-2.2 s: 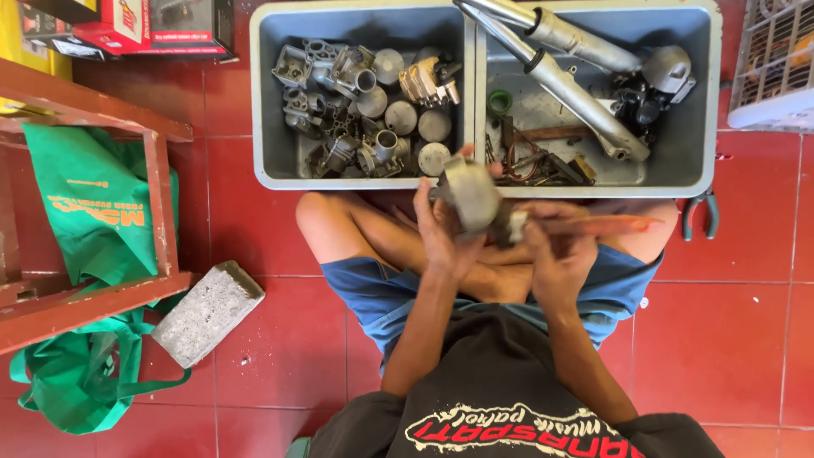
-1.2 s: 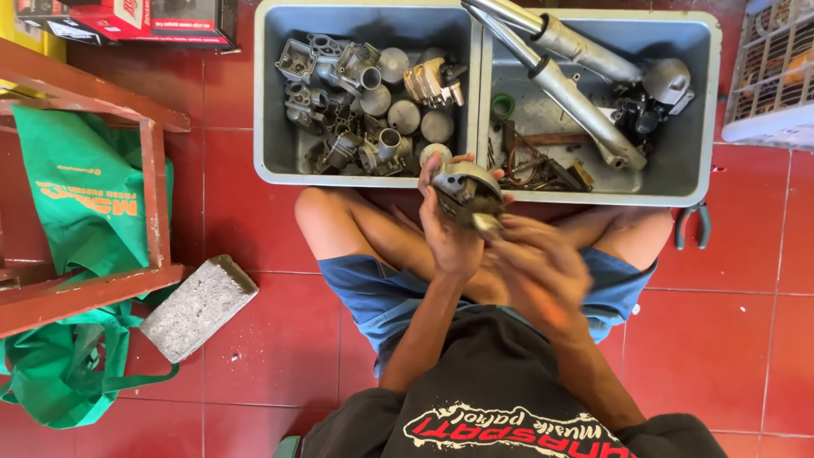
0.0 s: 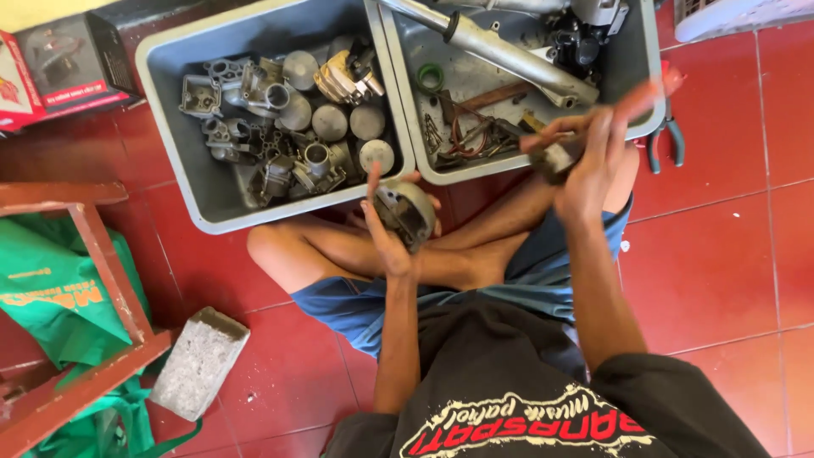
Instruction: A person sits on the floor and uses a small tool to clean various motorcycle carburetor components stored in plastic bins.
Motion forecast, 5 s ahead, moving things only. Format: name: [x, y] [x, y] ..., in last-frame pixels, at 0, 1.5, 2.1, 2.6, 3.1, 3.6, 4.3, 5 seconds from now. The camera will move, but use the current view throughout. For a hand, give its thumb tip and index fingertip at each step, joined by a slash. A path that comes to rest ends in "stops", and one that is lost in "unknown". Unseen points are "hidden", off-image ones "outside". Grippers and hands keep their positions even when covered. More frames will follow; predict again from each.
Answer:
round gray metal carburetor part: [404, 212] [440, 222] [433, 230] [432, 232] [502, 214] [533, 201] [516, 211] [510, 215]
left hand: [358, 204]/[371, 165] [453, 218]/[443, 203] [448, 221]/[451, 213] [466, 232]/[456, 216] [386, 267]/[475, 198] [456, 234]/[407, 272] [504, 240]/[440, 185] [542, 273]/[460, 173]
right hand: [610, 109]/[582, 109] [489, 212]/[440, 187] [443, 228]/[435, 202] [445, 233]/[437, 203] [515, 195]/[485, 179] [554, 197]/[516, 185] [527, 203]/[523, 175] [534, 199]/[500, 156]

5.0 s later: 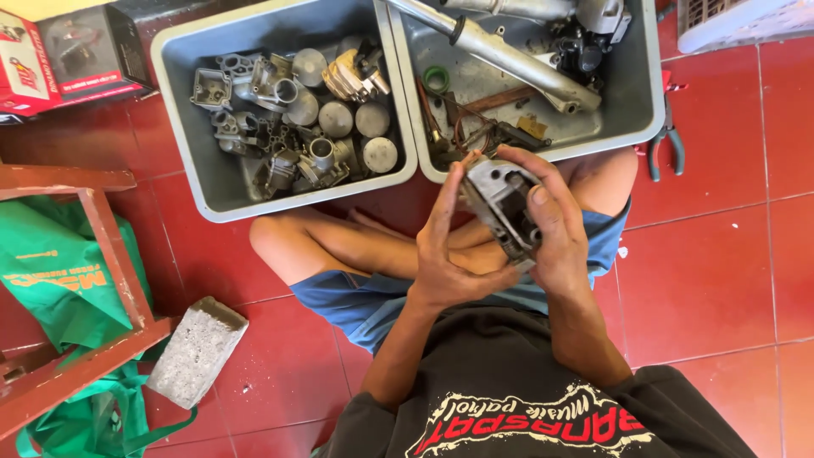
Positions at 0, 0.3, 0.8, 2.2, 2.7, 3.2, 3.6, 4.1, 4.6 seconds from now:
round gray metal carburetor part: [504, 210] [505, 211] [507, 205] [438, 198] [424, 184] [414, 174] [409, 180] [418, 175] [431, 178]
folded yellow-brown sandpaper scrap: [532, 127] [532, 127] [532, 127] [532, 127] [532, 127] [514, 130] [518, 125] [489, 204] [466, 265]
left hand: [534, 268]/[456, 167] [543, 262]/[473, 168] [544, 271]/[439, 163] [441, 206]/[428, 176] [414, 192]/[402, 169] [488, 215]/[395, 169] [498, 227]/[392, 172] [496, 241]/[397, 173] [483, 206]/[411, 170]
right hand: [526, 194]/[496, 153] [535, 191]/[511, 163] [534, 188]/[513, 160] [459, 216]/[473, 198] [550, 133]/[563, 131] [535, 138]/[528, 137] [537, 127]/[537, 126] [517, 210]/[494, 186] [478, 276]/[464, 252]

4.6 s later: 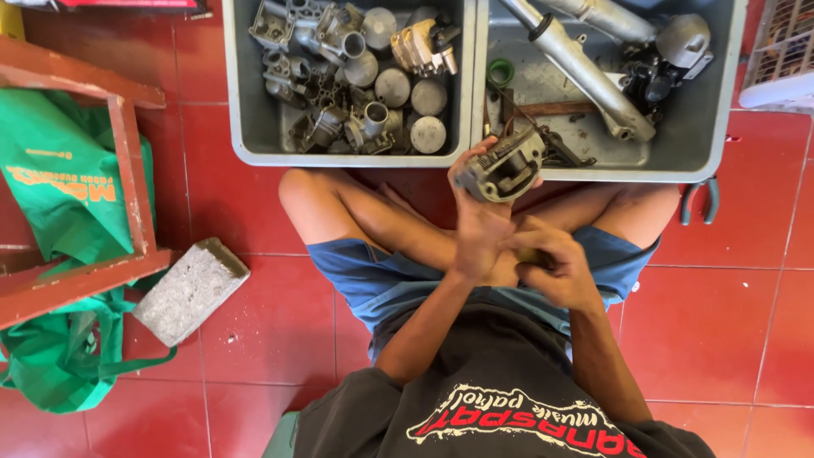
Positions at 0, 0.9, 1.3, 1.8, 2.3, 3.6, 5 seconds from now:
round gray metal carburetor part: [502, 167] [491, 194] [500, 196] [497, 196] [426, 180] [486, 201] [504, 215]
gray sandpaper piece: hidden [570, 220] [535, 211] [527, 235] hidden [554, 228] [546, 211]
folded yellow-brown sandpaper scrap: [530, 258] hidden hidden hidden [633, 129] [630, 156] [630, 156]
left hand: [551, 207]/[482, 154] [475, 196]/[495, 171] [485, 192]/[495, 168] [491, 187]/[492, 159] [411, 182]/[407, 145] [481, 212]/[481, 169] [522, 236]/[513, 196]
right hand: [512, 277]/[507, 249] [571, 221]/[577, 213] [530, 215]/[538, 209] [519, 226]/[528, 238] [630, 146]/[627, 133] [557, 237]/[578, 207] [545, 211]/[554, 212]

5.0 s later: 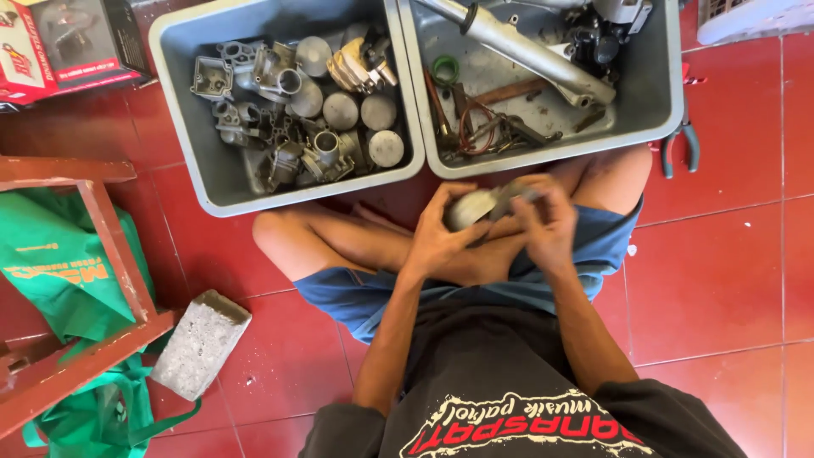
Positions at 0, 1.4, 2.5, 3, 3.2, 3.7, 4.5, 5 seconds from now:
round gray metal carburetor part: [472, 209] [476, 127] stops
orange-handled paintbrush: hidden hidden hidden hidden [489, 119] [449, 186] [441, 101] [429, 87]
gray sandpaper piece: [511, 197] [432, 143] [429, 131] [433, 119] [431, 124] [429, 112] stops
left hand: [492, 228]/[476, 188] [426, 138]/[427, 110] [438, 149]/[426, 106] [433, 144]/[431, 114] [432, 150]/[419, 107] [424, 152]/[396, 96] [431, 149]/[377, 93] [431, 150]/[379, 93]
right hand: [510, 197]/[519, 196] [426, 203]/[428, 194] [452, 114]/[460, 107] [465, 96]/[472, 89] [473, 115]/[472, 111] [437, 170]/[425, 163] [416, 75]/[390, 50] [408, 65]/[388, 53]

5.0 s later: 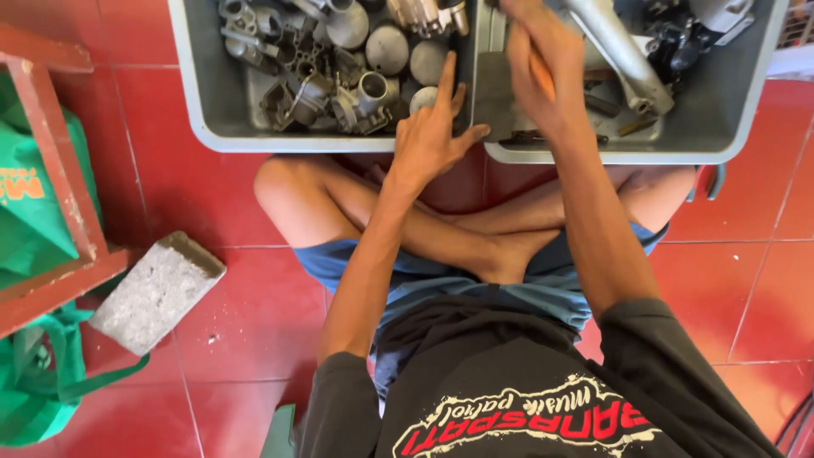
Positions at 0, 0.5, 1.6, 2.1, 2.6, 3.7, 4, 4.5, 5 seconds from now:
orange-handled paintbrush: [534, 61] [534, 51] [553, 174] [596, 105] [522, 137] [583, 198] [599, 149] [584, 115] [543, 146]
gray sandpaper piece: [493, 92] [493, 94] [523, 102] [525, 138] [502, 158] [537, 157] [543, 133] [512, 100] [505, 87]
left hand: [481, 131]/[447, 52] [486, 130]/[456, 57] [510, 142]/[447, 44] [501, 146]/[452, 55] [545, 243]/[477, 215] [519, 154]/[553, 127] [518, 146]/[529, 121] [501, 124]/[488, 73] [508, 169]/[510, 136]
right hand: [515, 28]/[501, 7] [515, 36]/[501, 9] [519, 169]/[514, 132] [581, 95]/[577, 69] [492, 129]/[519, 135] [523, 194]/[526, 167] [563, 159]/[571, 100] [552, 106]/[562, 83] [511, 124]/[508, 107]

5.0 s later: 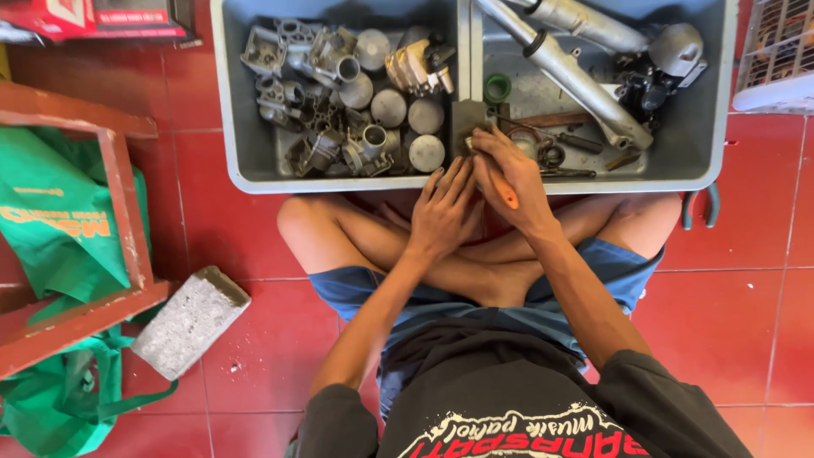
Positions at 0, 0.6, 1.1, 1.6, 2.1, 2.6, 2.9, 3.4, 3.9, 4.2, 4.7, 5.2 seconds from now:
orange-handled paintbrush: [492, 172] [472, 178] [467, 158] [515, 88] [621, 144] [623, 160] stops
gray sandpaper piece: [467, 127] [459, 122] [458, 118] [459, 131] [453, 133] [519, 223] [520, 223] [522, 250] [525, 248] [523, 242] [518, 253] [524, 241]
left hand: [482, 198]/[479, 169] [468, 190]/[467, 165] [468, 192]/[470, 169] [474, 194]/[476, 163] [456, 136]/[440, 134] [500, 232]/[499, 233] [505, 231]/[498, 207] [507, 242]/[515, 226] [515, 247]/[516, 228] [514, 248]/[514, 228] [509, 244]/[515, 243] [520, 248]/[516, 240]
right hand: [473, 157]/[469, 143] [462, 169]/[454, 143] [459, 147]/[455, 125] [494, 70]/[488, 66] [573, 157]/[592, 152] [515, 228]/[517, 219] [522, 229]/[537, 199] [532, 248]/[523, 251] [513, 258]/[524, 230] [521, 248]/[521, 235] [532, 260]/[523, 270] [515, 257]/[519, 251]

